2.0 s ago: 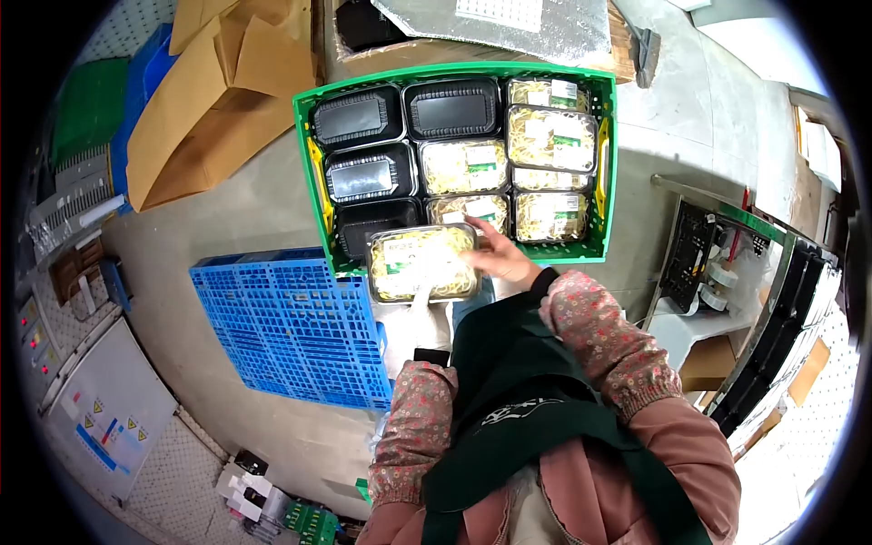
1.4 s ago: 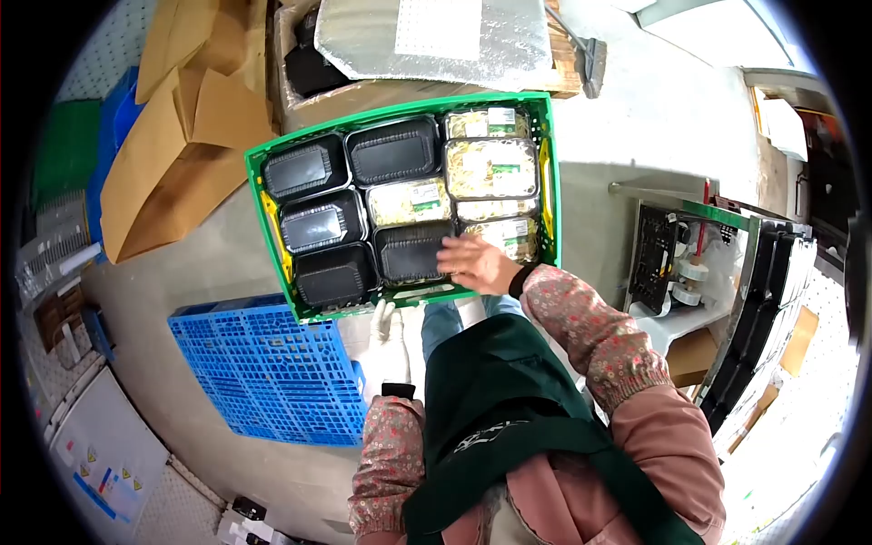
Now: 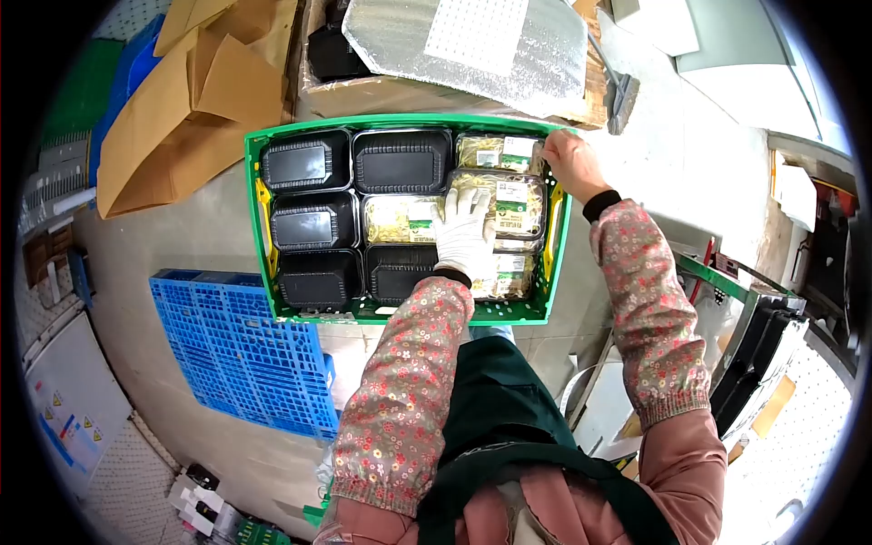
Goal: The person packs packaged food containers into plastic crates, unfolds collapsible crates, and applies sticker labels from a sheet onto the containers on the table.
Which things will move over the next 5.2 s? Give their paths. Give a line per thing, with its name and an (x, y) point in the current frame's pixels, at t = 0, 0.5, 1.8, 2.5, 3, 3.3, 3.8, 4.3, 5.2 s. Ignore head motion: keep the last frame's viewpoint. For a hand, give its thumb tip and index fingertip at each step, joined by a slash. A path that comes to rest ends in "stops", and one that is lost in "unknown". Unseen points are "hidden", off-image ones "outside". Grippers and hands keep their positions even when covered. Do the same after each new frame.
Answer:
black tray of packaged sprouts: (497, 206) (500, 204) (500, 204) (500, 204) (498, 217) (450, 292) (400, 222) (421, 248) hidden
left hand: (489, 225)/(484, 194) (423, 238)/(431, 236) (365, 251)/(365, 239) (365, 252)/(370, 237) (391, 282)/(419, 281) (402, 279)/(420, 270) (366, 236)/(349, 209) (451, 287)/(448, 257) (673, 524)/(672, 520)
right hand: (547, 152)/(549, 153) (450, 243)/(440, 238) (388, 227)/(399, 228) (450, 225)/(463, 224) (527, 217)/(521, 207) (491, 346)/(472, 340) (429, 239)/(452, 209) (601, 417)/(610, 404) outside

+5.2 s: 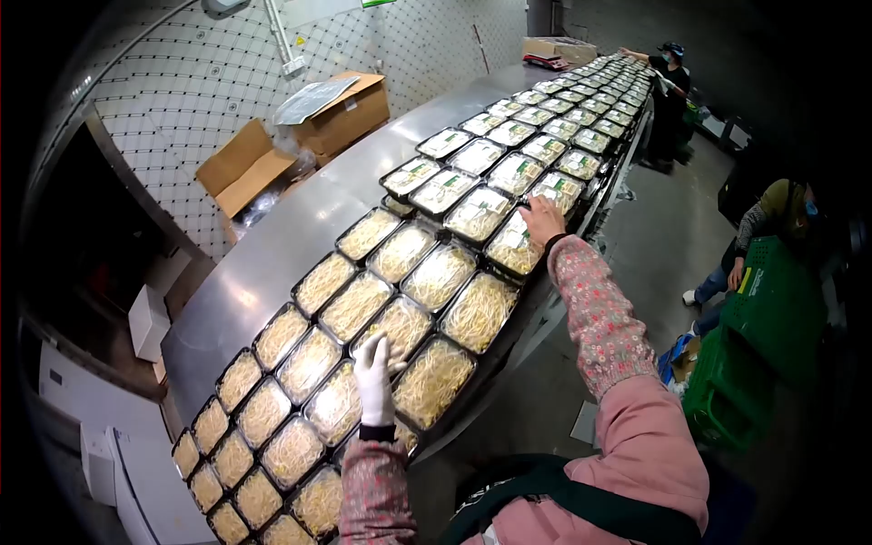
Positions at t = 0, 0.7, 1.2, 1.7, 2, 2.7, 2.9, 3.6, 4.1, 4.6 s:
black tray of packaged sprouts: (444, 191) (443, 192) (394, 223) outside outside outside outside outside outside outside
black tray of packaged sprouts: (478, 214) (478, 214) (478, 214) (365, 279) outside outside outside outside outside outside
black tray of packaged sprouts: (518, 243) (518, 243) (518, 246) (440, 316) outside outside outside outside outside outside
left hand: (382, 343)/(383, 334) (430, 193)/(407, 213) (366, 240)/(366, 253) outside outside outside outside outside outside outside
right hand: (520, 210)/(529, 196) (501, 207)/(519, 190) (500, 202)/(510, 191) (393, 239)/(391, 210) outside outside outside outside outside outside

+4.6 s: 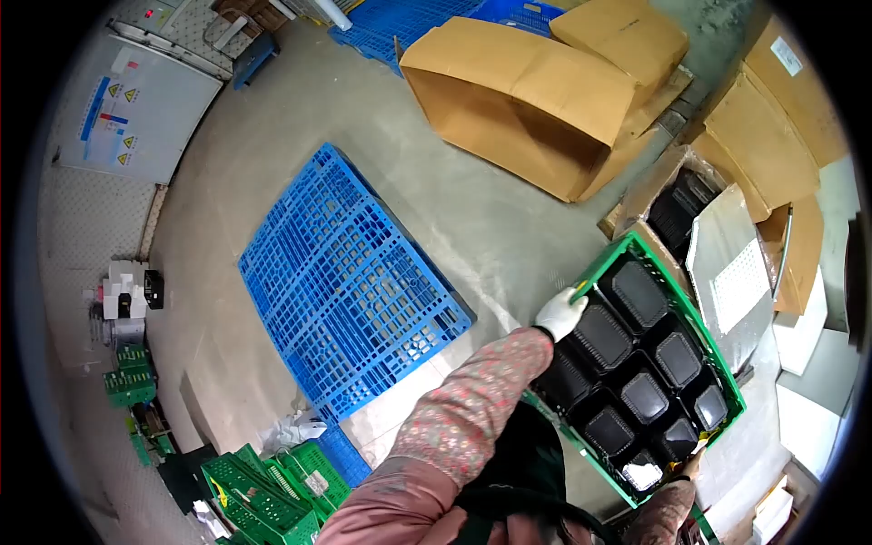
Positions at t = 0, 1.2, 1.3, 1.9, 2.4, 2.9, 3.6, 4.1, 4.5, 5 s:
black tray of packaged sprouts: (606, 428) (265, 220) (271, 216) (285, 212) (285, 212) (285, 212) hidden hidden hidden hidden
black tray of packaged sprouts: (644, 396) (259, 203) (265, 201) (278, 197) (278, 197) (278, 197) hidden hidden hidden hidden
black tray of packaged sprouts: (642, 471) (298, 187) (303, 184) (318, 193) (311, 183) (311, 183) hidden hidden hidden hidden
black tray of packaged sprouts: (710, 407) (271, 146) (275, 147) (292, 151) (293, 153) (293, 153) hidden hidden hidden hidden
black tray of packaged sprouts: (679, 437) (286, 167) (291, 165) (305, 170) (300, 165) (300, 165) hidden hidden hidden hidden
green collapsible crate: (635, 375) (276, 210) (281, 207) (303, 210) (297, 197) stops
left hand: (586, 300)/(579, 295) (218, 243)/(219, 245) (225, 241)/(228, 242) (259, 256)/(259, 259) (284, 229)/(290, 225) (276, 242)/(280, 237) (231, 271)/(233, 269) (405, 315)/(413, 307) (593, 400)/(602, 383) (628, 378)/(633, 358)
right hand: (706, 445)/(687, 452) (308, 134)/(313, 151) (306, 134)/(313, 149) (320, 159)/(325, 153) (326, 164)/(328, 155) (333, 166)/(337, 158) outside (524, 523)/(525, 524) (620, 427)/(630, 424) (668, 360)/(673, 358)

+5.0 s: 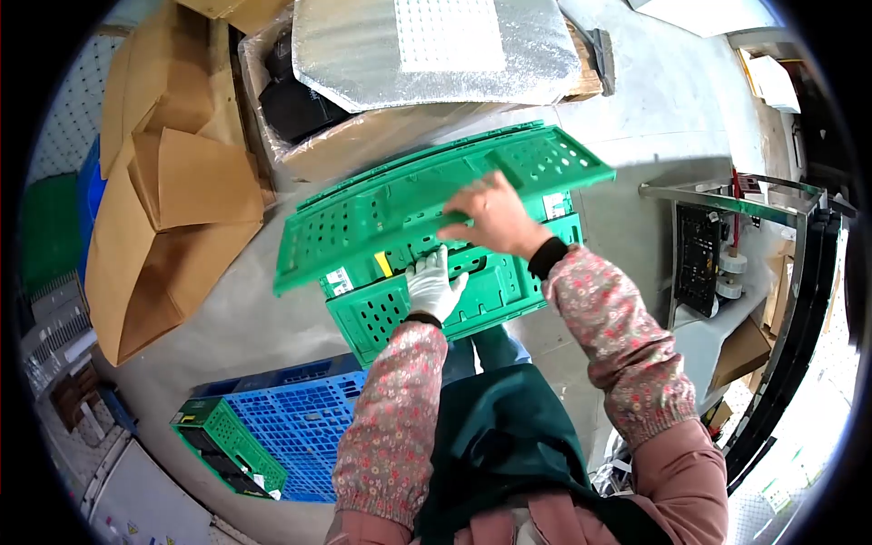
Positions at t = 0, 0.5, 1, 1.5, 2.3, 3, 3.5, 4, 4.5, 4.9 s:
green collapsible crate: (447, 252) (446, 256) (464, 257) (610, 329) (688, 488) (492, 249) (544, 249) hidden hidden hidden
left hand: (464, 276)/(441, 254) (469, 340)/(467, 318) (426, 324)/(420, 327) (386, 406)/(381, 401) (732, 422)/(741, 402) (345, 331)/(353, 344) (394, 303)/(382, 301) unknown
right hand: (441, 241)/(452, 217) (460, 202)/(464, 186) (518, 265)/(511, 226) (657, 338)/(674, 305) (565, 502)/(564, 498) (600, 494)/(601, 493) (618, 486)/(613, 484) unknown

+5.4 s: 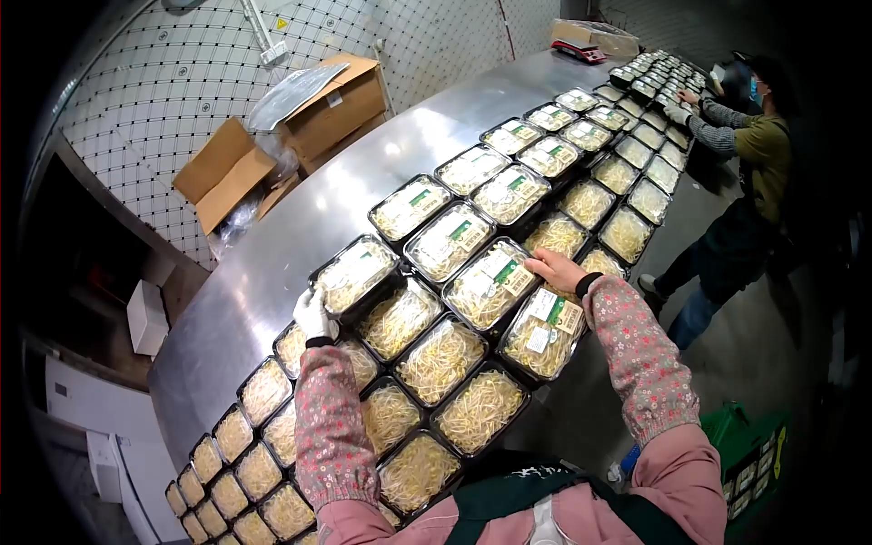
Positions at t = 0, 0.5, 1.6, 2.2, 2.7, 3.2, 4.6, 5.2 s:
black tray of packaged sprouts: (354, 275) (478, 312) (490, 297) (553, 296) (613, 294) (721, 447) (765, 429) (746, 428)
black tray of packaged sprouts: (450, 241) (450, 241) (449, 237) (562, 239) (662, 246) (752, 414) (792, 406) (782, 425)
black tray of packaged sprouts: (490, 283) (590, 274) (647, 338) (696, 384) (726, 415) (781, 499) (767, 436) (767, 436)
black tray of packaged sprouts: (544, 331) (618, 337) (648, 396) (670, 433) (683, 460) (753, 531) (746, 456) (746, 456)
left hand: (319, 289)/(316, 285) (432, 317)/(426, 312) (434, 262)/(415, 274) unknown
right hand: (529, 262)/(537, 267) (639, 267)/(648, 276) (684, 346)/(690, 355) unknown

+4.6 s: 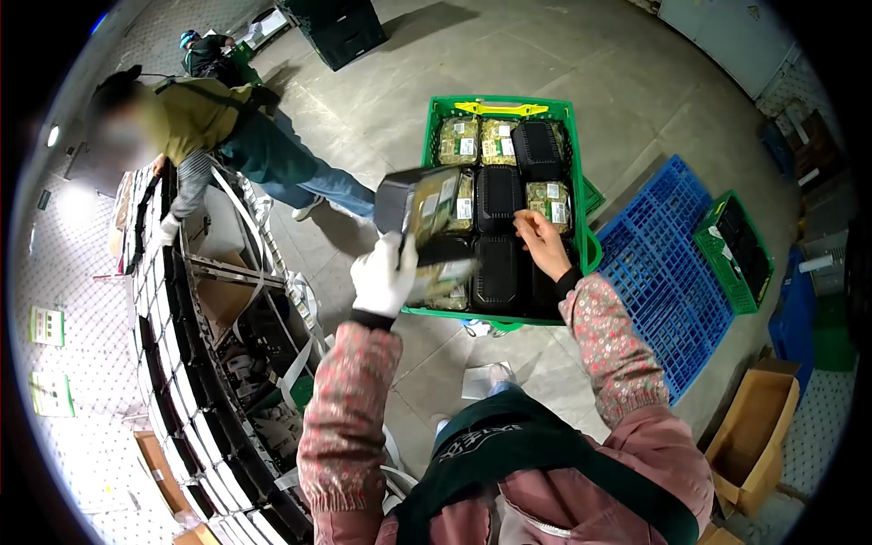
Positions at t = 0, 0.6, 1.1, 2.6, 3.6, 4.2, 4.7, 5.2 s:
black tray of packaged sprouts: (420, 204) (475, 193) (454, 193) (454, 193) hidden hidden hidden hidden
green collapsible crate: hidden hidden hidden (470, 222) (470, 222) (470, 222) (506, 220) (506, 239)
left hand: (409, 242)/(397, 244) (450, 235)/(447, 234) (432, 228)/(433, 225) (268, 418)/(270, 411) (449, 439)/(455, 430) (376, 435)/(377, 426) (446, 347)/(443, 336) (530, 225)/(517, 200)
right hand: (520, 222)/(516, 220) (556, 163)/(562, 158) (544, 135)/(573, 114) (556, 384)/(587, 377) (529, 468)/(534, 466) (488, 428)/(495, 421) (536, 256)/(540, 243) (500, 177)/(498, 166)

